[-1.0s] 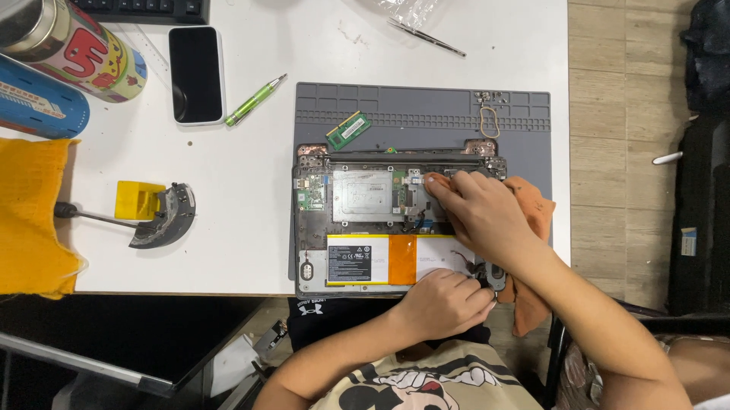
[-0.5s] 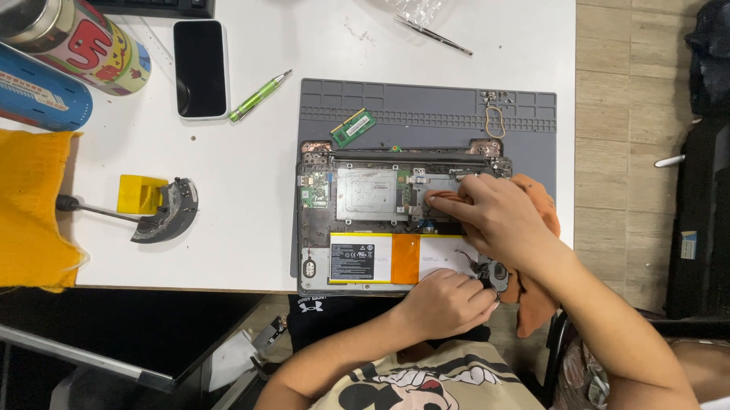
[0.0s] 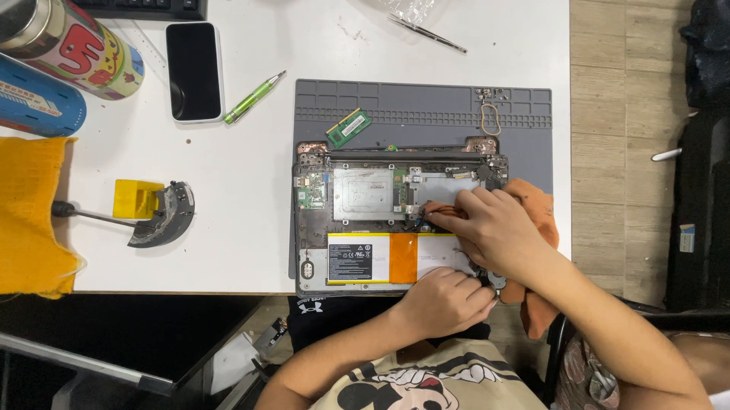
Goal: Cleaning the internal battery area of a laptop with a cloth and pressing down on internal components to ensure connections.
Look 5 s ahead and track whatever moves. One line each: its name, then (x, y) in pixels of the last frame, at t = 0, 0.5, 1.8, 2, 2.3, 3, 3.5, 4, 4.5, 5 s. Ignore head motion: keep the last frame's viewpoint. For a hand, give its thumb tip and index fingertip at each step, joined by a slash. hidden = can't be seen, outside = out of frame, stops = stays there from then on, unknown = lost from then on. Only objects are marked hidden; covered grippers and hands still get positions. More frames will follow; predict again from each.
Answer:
orange cleaning cloth: (541, 221) (544, 228) (545, 230) (565, 239) (557, 244) (526, 286) (524, 298) (520, 300) (528, 290) (525, 282)
right hand: (464, 226)/(429, 211) (463, 229)/(434, 213) (465, 232)/(435, 213) (489, 236)/(462, 218) (480, 236)/(456, 211) (497, 218)/(479, 194) (506, 236)/(480, 210) (515, 251)/(491, 215) (511, 223)/(489, 193) (488, 211)/(458, 187)

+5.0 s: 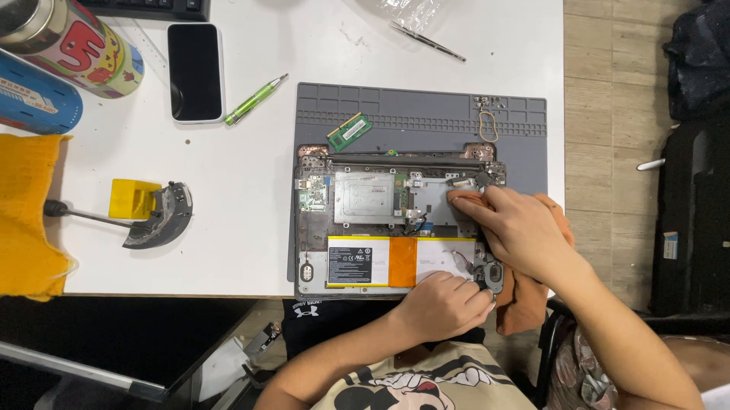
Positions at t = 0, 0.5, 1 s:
orange cleaning cloth: (522, 287) (519, 274) (456, 208)
right hand: (486, 217)/(456, 193) (483, 196)/(462, 165) (458, 162)/(445, 149)

